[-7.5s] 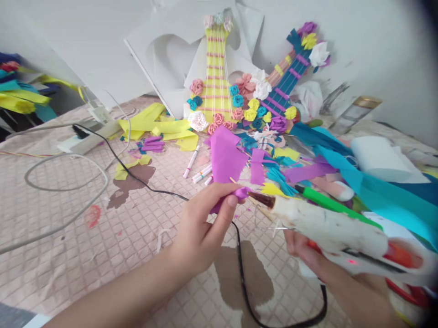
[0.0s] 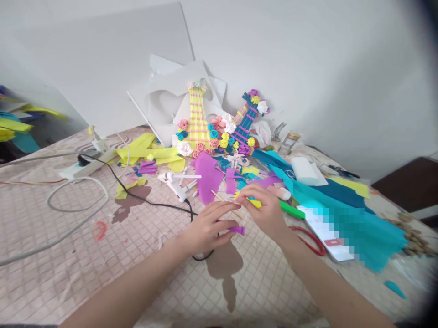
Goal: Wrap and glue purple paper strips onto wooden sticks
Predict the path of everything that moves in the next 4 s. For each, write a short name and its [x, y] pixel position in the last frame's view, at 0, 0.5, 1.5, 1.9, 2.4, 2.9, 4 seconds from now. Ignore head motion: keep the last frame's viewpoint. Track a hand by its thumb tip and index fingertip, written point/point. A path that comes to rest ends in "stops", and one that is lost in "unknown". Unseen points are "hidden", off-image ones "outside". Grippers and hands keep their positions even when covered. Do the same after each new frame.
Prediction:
folded purple paper strip: [235, 230] [232, 224] [226, 215] [219, 201] [218, 201] [218, 201] [218, 204]
thin wooden stick: hidden hidden [241, 216] [232, 191] [235, 192] [230, 205] [231, 209]
left hand: [232, 230]/[237, 228] [231, 228]/[236, 224] [233, 220]/[230, 214] [224, 204]/[221, 199] [220, 200]/[220, 201] [220, 203]/[222, 214] [222, 204]/[225, 210]
right hand: [239, 197]/[237, 202] [237, 201]/[236, 205] [235, 209]/[234, 212] [232, 193]/[234, 200] [238, 196]/[236, 205] [232, 206]/[230, 208] [233, 211]/[229, 214]

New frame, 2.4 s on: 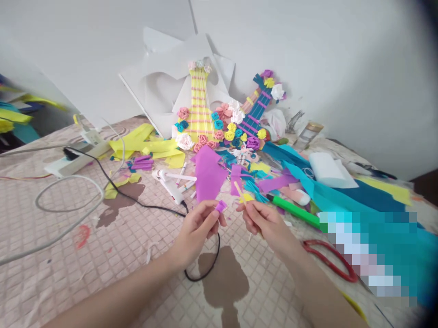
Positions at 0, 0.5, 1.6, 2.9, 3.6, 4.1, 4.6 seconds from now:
folded purple paper strip: [220, 209] [219, 209] [219, 213] [214, 222] [215, 218] [218, 212] [218, 212]
thin wooden stick: [242, 198] [235, 214] stops
left hand: [221, 210]/[222, 208] [221, 212]/[224, 225] [224, 214]/[228, 219] [224, 214]/[232, 218] [224, 213]/[230, 225] [223, 213]/[230, 219] [223, 212]/[229, 223]
right hand: [246, 203]/[242, 213] [238, 215]/[234, 217] [238, 222]/[233, 225] [242, 224]/[235, 222] [242, 226]/[235, 223] [241, 222]/[235, 220] [241, 223]/[236, 220]

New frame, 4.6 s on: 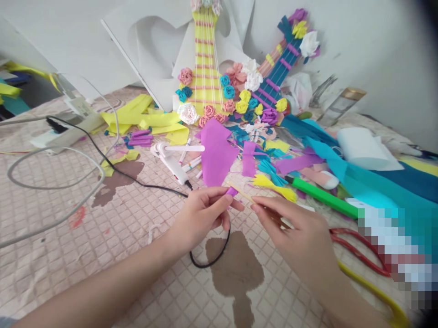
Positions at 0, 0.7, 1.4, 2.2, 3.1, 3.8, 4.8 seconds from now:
folded purple paper strip: [229, 194] [227, 197] [227, 199] [231, 194] [232, 193] [236, 203] [230, 199]
thin wooden stick: [250, 200] [251, 203] [247, 204] [257, 195] [244, 205] [279, 186] [251, 191]
left hand: [237, 195]/[244, 208] [236, 202]/[243, 209] [235, 211]/[247, 208] [240, 203]/[249, 195] [242, 204]/[251, 194] [247, 214]/[255, 202] [240, 207]/[246, 198]
right hand: [259, 208]/[252, 204] [260, 208]/[253, 206] [254, 214]/[254, 220] [266, 201]/[257, 201] [259, 210]/[250, 215] [260, 199]/[262, 193] [257, 204]/[254, 200]

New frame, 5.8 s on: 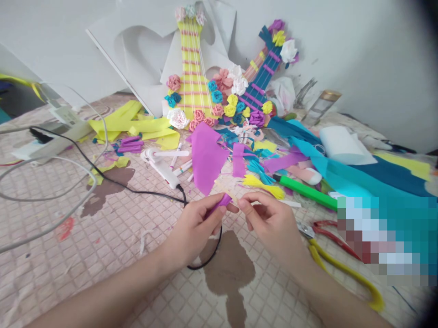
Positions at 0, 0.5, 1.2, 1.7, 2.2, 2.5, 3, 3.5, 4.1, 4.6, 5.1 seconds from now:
folded purple paper strip: [222, 202] [221, 203] [231, 208] [230, 208] [232, 213] [234, 213] [235, 214] [236, 218] [221, 201] stops
thin wooden stick: [236, 200] [229, 199] [244, 188] [250, 186] [247, 191] [243, 189] [246, 196] [248, 206] stops
left hand: [229, 207]/[232, 217] [229, 209]/[228, 220] [236, 216]/[245, 213] [230, 212]/[239, 198] [231, 214]/[232, 189] [232, 215]/[233, 190] [231, 215]/[233, 194] [229, 220]/[231, 201] [225, 203]/[227, 199] stops
right hand: [241, 202]/[241, 208] [234, 206]/[241, 211] [240, 200]/[244, 201] [244, 193]/[244, 206] [239, 201]/[244, 212] [241, 201]/[245, 217] [242, 205]/[243, 216] [253, 201]/[238, 210] [249, 206]/[242, 214] [247, 212]/[236, 218] [246, 211]/[242, 212]

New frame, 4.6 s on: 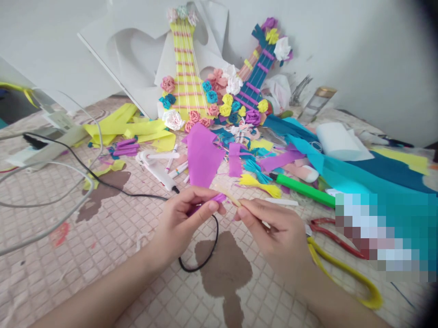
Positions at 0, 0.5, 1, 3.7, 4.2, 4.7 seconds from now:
folded purple paper strip: [214, 200] [213, 202] [214, 204] [213, 198] [215, 192] [232, 182]
thin wooden stick: [240, 206] [239, 204] [239, 207] [244, 216] stops
left hand: [218, 202]/[220, 201] [219, 204]/[222, 201] [217, 209]/[224, 201] [222, 202]/[223, 192] [223, 198]/[227, 188] [245, 192]/[239, 172]
right hand: [241, 213]/[230, 219] [240, 211]/[236, 213] [242, 207]/[250, 234] unknown

